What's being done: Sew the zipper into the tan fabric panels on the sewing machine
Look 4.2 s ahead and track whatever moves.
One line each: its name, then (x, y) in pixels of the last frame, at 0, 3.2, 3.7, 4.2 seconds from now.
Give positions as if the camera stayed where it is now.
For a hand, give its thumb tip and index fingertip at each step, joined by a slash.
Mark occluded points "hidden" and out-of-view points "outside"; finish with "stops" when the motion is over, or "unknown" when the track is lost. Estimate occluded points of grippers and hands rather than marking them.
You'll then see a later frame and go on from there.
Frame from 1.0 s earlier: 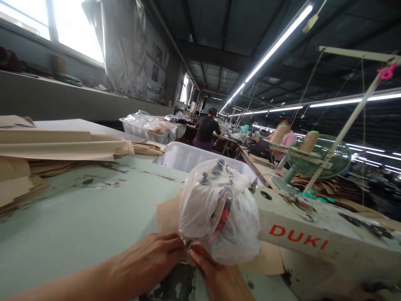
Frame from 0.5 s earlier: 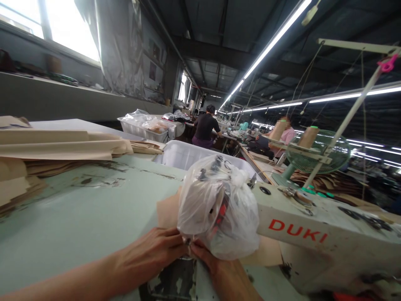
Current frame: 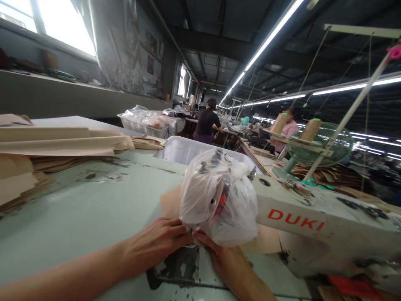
tan fabric panel with zipper: (172, 205) (221, 295) outside outside
right hand: (205, 244)/(193, 237) (197, 299)/(189, 270) outside outside

